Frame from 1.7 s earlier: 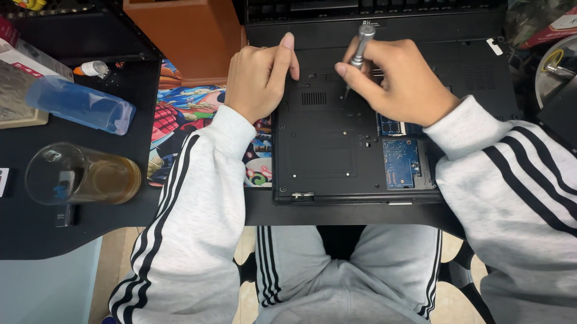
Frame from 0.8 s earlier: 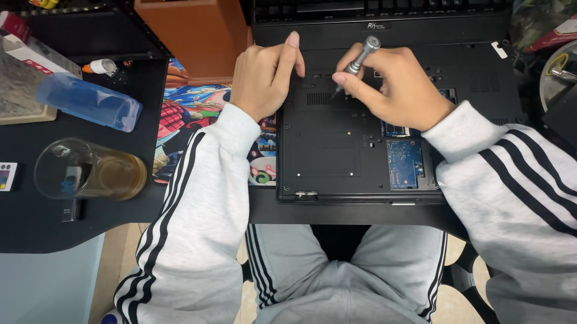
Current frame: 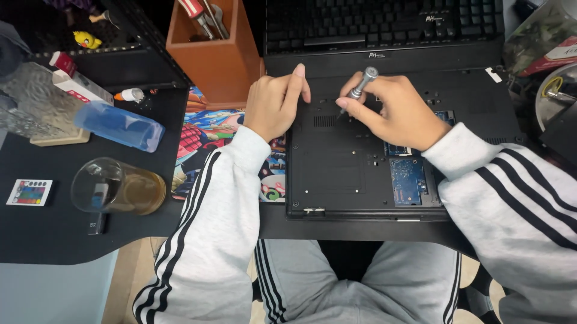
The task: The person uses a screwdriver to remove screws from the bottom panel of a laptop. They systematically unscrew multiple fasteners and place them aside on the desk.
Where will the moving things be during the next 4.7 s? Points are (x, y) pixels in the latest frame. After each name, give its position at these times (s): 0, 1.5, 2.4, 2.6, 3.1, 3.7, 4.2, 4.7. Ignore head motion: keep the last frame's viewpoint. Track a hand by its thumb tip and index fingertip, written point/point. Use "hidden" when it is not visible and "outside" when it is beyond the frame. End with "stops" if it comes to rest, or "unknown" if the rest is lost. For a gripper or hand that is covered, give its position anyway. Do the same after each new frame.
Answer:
left hand: (299, 68)/(307, 102) (305, 71)/(292, 104) (303, 73)/(289, 109) stops

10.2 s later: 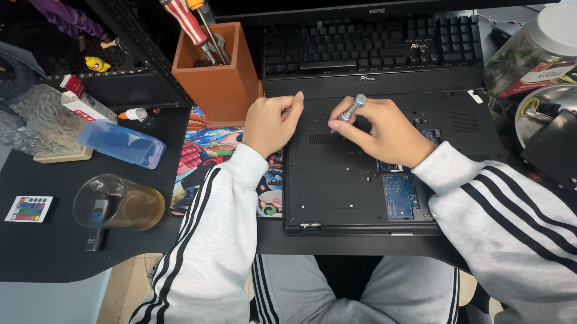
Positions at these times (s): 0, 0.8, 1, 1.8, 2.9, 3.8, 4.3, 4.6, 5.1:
right hand: (332, 120)/(327, 121) (334, 121)/(329, 121) (333, 118)/(327, 119) (333, 124)/(337, 131) (334, 125)/(334, 130) (333, 123)/(332, 126) (334, 120)/(328, 119) (333, 120)/(328, 121) (333, 125)/(334, 132)

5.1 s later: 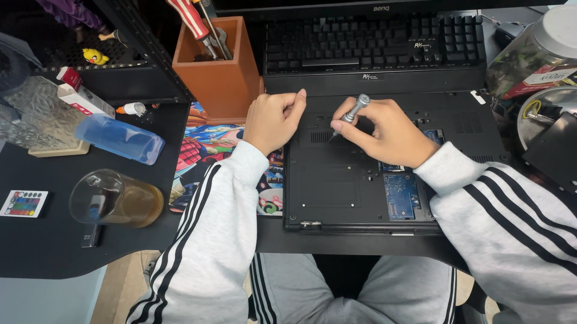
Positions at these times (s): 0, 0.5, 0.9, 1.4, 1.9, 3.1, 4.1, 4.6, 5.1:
right hand: (335, 123)/(337, 130) (338, 116)/(333, 117) (334, 119)/(331, 122) (335, 119)/(331, 121) (334, 121)/(334, 126) (336, 119)/(329, 119) (334, 118)/(327, 119) (334, 124)/(327, 125) (335, 121)/(328, 119)

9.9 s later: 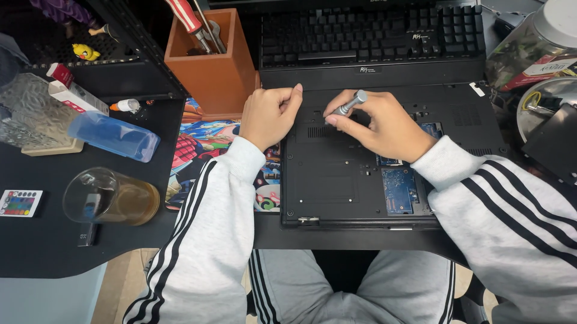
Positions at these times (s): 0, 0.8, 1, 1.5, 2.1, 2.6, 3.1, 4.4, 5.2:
left hand: (298, 87)/(286, 119) (299, 87)/(286, 119) (300, 87)/(285, 119) (300, 87)/(285, 119) (299, 87)/(284, 119) (299, 86)/(285, 119) (299, 87)/(286, 120) (289, 82)/(292, 111) (288, 83)/(292, 110)

